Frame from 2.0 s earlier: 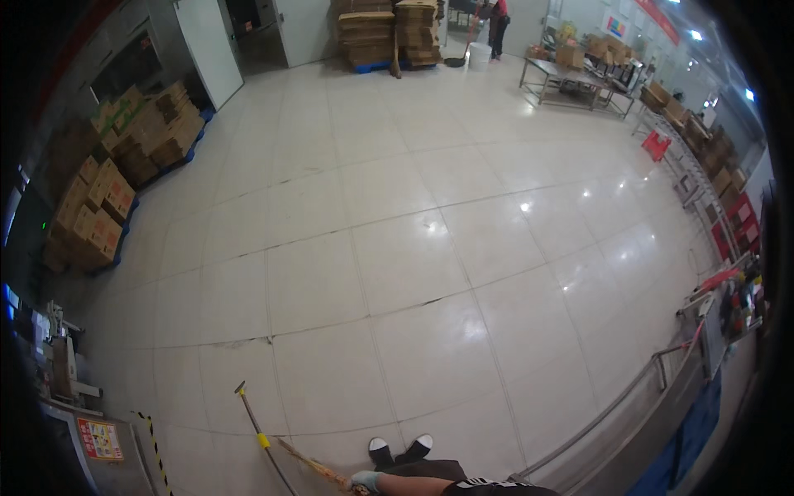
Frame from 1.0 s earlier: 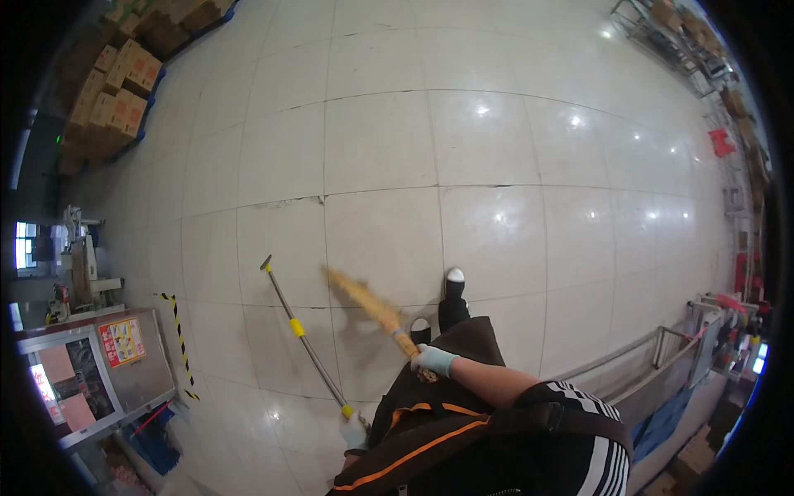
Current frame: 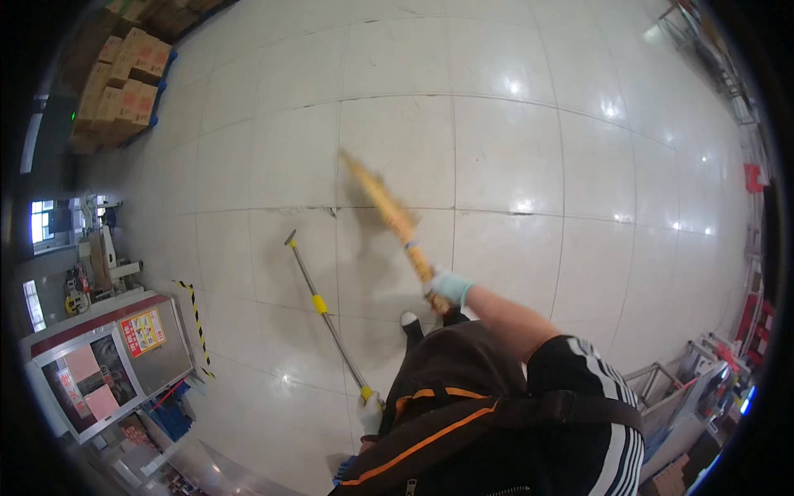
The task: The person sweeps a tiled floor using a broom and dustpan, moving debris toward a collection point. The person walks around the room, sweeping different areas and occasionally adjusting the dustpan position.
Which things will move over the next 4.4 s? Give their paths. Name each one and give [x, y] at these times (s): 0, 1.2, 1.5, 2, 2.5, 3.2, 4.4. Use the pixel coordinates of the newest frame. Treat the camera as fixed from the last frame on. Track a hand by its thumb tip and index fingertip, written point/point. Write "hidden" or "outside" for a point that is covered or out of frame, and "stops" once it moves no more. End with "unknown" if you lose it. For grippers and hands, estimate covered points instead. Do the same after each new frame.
straw broom: [399, 223] [287, 241] [298, 167] [366, 114] [539, 323] [509, 384] [524, 419]
long-handled floor scraper with yellow grips: [320, 304] [253, 258] [260, 258] [271, 218] [359, 164] [484, 205] [578, 232]
left hand: [374, 393]/[372, 393] [310, 333]/[308, 334] [312, 336]/[310, 339] [305, 305]/[304, 308] [339, 255]/[337, 255] [393, 289]/[392, 286] [518, 245]/[513, 239]
right hand: [423, 290]/[426, 281] [299, 254]/[305, 254] [320, 169]/[324, 169] [408, 189]/[414, 172] [471, 355]/[478, 357] [505, 349]/[503, 350] [512, 400]/[508, 400]

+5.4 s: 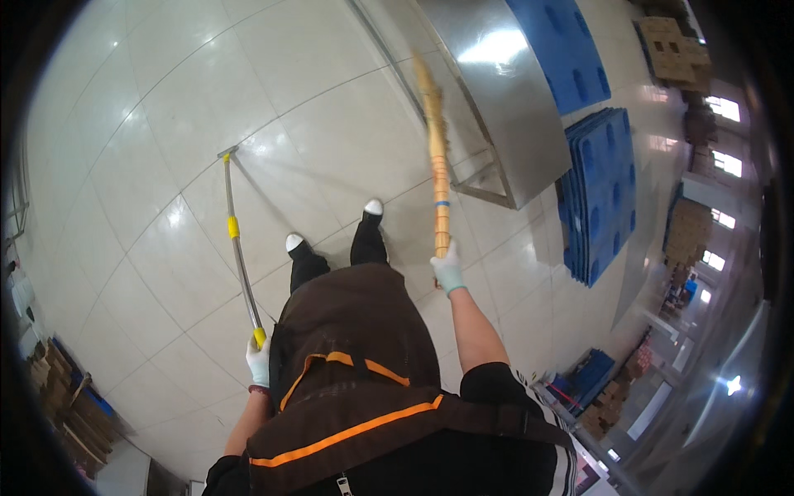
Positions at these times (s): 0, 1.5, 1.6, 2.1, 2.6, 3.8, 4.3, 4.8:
straw broom: [438, 155] [463, 133] [465, 152] [395, 66] outside [402, 183] [408, 188] [318, 95]
long-handled floor scraper with yellow grips: [233, 228] [238, 225] [237, 232] [249, 251] [251, 236] [162, 176] [173, 143] [168, 143]
left hand: [266, 339]/[261, 333] [289, 328]/[288, 330] [279, 337]/[279, 339] [300, 360]/[299, 365] [313, 336]/[312, 343] [104, 288]/[99, 273] [102, 246]/[96, 239] [109, 258]/[102, 253]
right hand: [434, 260]/[452, 239] [471, 193]/[476, 186] [465, 178]/[470, 177] [370, 38]/[368, 38] [350, 2]/[357, 0] [394, 251]/[399, 248] [365, 183]/[370, 187] [254, 113]/[278, 121]

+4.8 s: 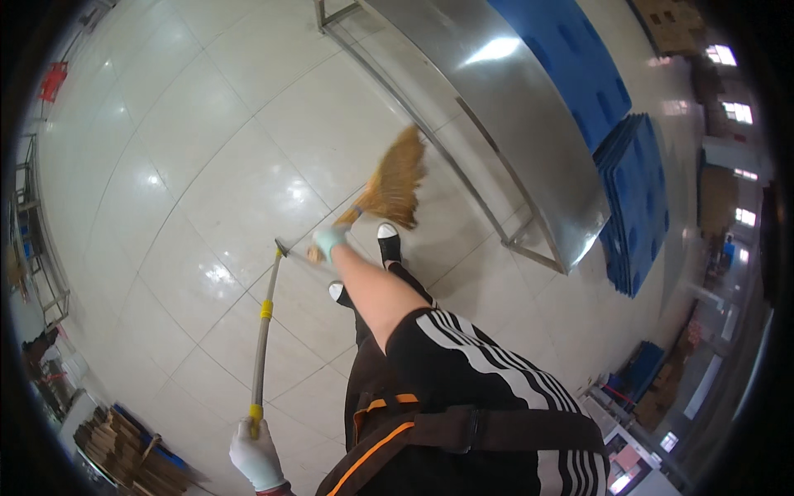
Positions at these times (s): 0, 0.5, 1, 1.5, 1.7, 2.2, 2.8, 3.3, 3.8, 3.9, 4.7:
straw broom: [375, 196] [312, 228] [479, 298] [375, 158] [315, 119] [303, 128] [375, 161] [244, 301] [401, 165] [411, 163] [357, 168]
long-handled floor scraper with yellow grips: [267, 310] [250, 324] [242, 315] [229, 293] [224, 290] [224, 299] [276, 335] [309, 350] [303, 258] [300, 244] [311, 341]
left hand: [260, 424]/[250, 422] [241, 418]/[233, 420] [225, 405]/[217, 407] [220, 415]/[215, 417] [221, 415]/[219, 419] [227, 419]/[222, 417] [313, 440]/[302, 435] [348, 456]/[335, 451] [317, 376]/[303, 359] [309, 361]/[296, 344] [383, 435]/[365, 429]
right hand: [318, 229]/[342, 227] [379, 319]/[374, 287] [462, 320]/[467, 322] [317, 150]/[317, 157] [261, 131]/[268, 139] [323, 183]/[332, 162] [365, 223]/[369, 219] [321, 333]/[310, 312] [421, 232]/[426, 216] [432, 233]/[438, 218] [352, 223]/[365, 204]

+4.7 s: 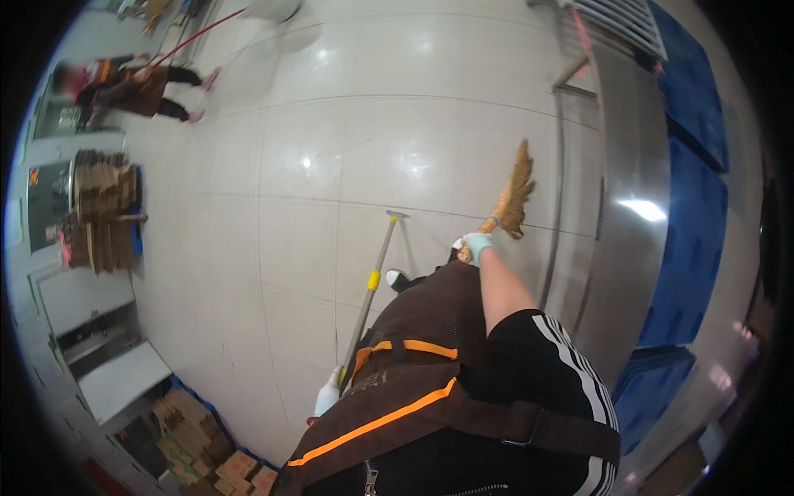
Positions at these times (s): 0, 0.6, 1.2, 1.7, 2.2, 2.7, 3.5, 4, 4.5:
straw broom: [502, 211] [307, 293] [504, 259] [354, 303] [367, 250] [530, 224] [285, 226] [397, 179] [480, 235]
long-handled floor scraper with yellow grips: [373, 280] [332, 357] [349, 357] [352, 380] [337, 348] [333, 294] [329, 262] [322, 255] [314, 241]
left hand: [349, 384]/[340, 368] [344, 431]/[336, 422] [372, 442]/[365, 434] [385, 449]/[379, 445] [357, 425]/[351, 417] [329, 384]/[323, 375] [319, 366]/[311, 353] [285, 340]/[288, 323] [278, 306]/[283, 295]
right hand: [466, 239]/[484, 236] [338, 324]/[341, 315] [493, 288]/[498, 288] [362, 350]/[368, 337] [409, 312]/[414, 291] [502, 239]/[503, 244] [317, 246]/[320, 234] [404, 242]/[414, 232] [459, 263]/[462, 263]

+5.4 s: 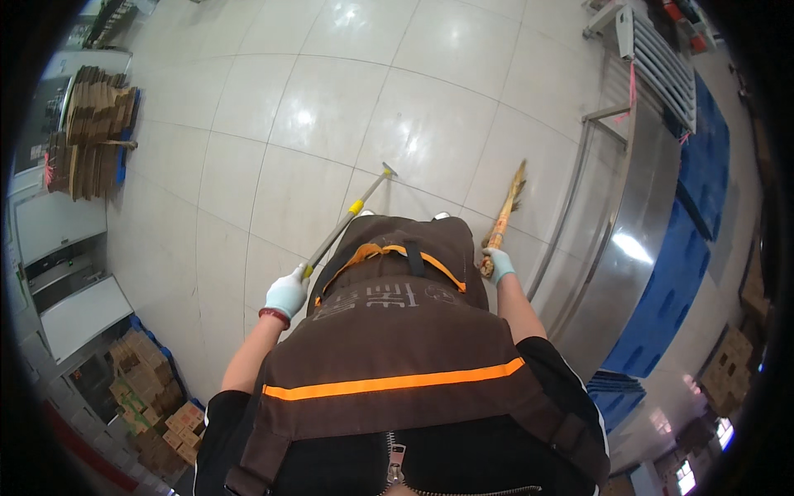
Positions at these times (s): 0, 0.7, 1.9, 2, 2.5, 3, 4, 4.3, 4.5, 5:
straw broom: [504, 217] [504, 214] [502, 208] [503, 206] [513, 210] [519, 216] [506, 225] [509, 224] [509, 222] [538, 228]
long-handled floor scraper with yellow grips: [356, 207] [371, 116] [391, 109] [390, 112] [391, 133] [426, 120] [414, 161] [441, 132] [447, 131] [352, 184]
left hand: [306, 279]/[303, 266] [328, 138]/[326, 140] [342, 134]/[342, 131] [340, 139]/[339, 137] [327, 159]/[327, 157] [362, 138]/[362, 135] [353, 196]/[352, 189] [384, 157]/[385, 151] [391, 172]/[391, 163] [302, 264]/[299, 253]
right hand: [484, 251]/[485, 254] [491, 252]/[489, 256] [479, 239]/[479, 245] [477, 238]/[476, 245] [482, 239]/[481, 246] [483, 241]/[480, 244] [483, 259]/[481, 263] [484, 262]/[484, 265] [484, 261]/[485, 263] [502, 249]/[504, 253]

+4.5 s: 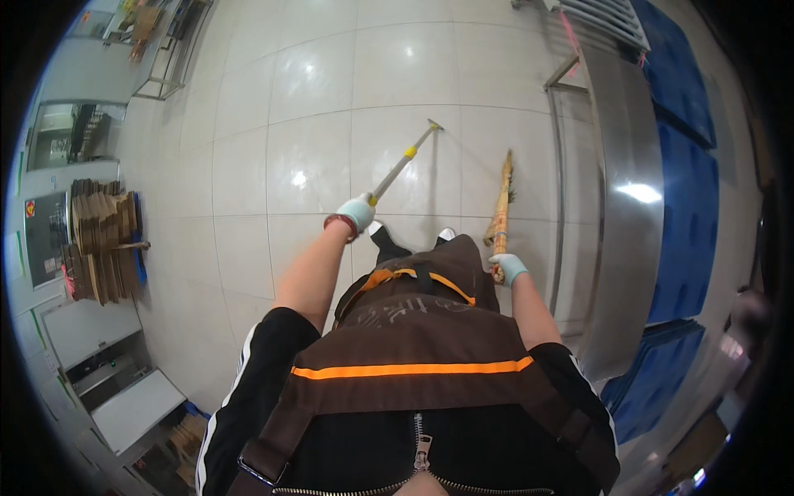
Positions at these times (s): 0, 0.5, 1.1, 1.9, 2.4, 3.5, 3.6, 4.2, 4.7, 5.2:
straw broom: [502, 215] [536, 209] [326, 212] [440, 116] [484, 117] [518, 30] [524, 33] [585, 62] [518, 23] [477, 29]
long-handled floor scraper with yellow grips: [411, 153] [344, 229] [301, 284] [310, 237] [322, 191] [375, 47] [378, 45] [379, 57] [404, 20] outside
left hand: [372, 208]/[372, 200] [321, 313]/[316, 304] [297, 364]/[289, 359] [299, 325]/[295, 317] [301, 283]/[300, 278] [314, 86]/[311, 85] [317, 82]/[314, 82] [308, 51]/[304, 52] outside/[330, 3] outside
right hand: [491, 259]/[493, 261] [510, 241]/[513, 245] [329, 260]/[340, 247] [438, 181]/[449, 173] [453, 130]/[449, 135] [499, 68]/[516, 66] [504, 67]/[521, 67] [547, 63]/[559, 74] [498, 37]/[511, 47] [445, 41]/[450, 47]

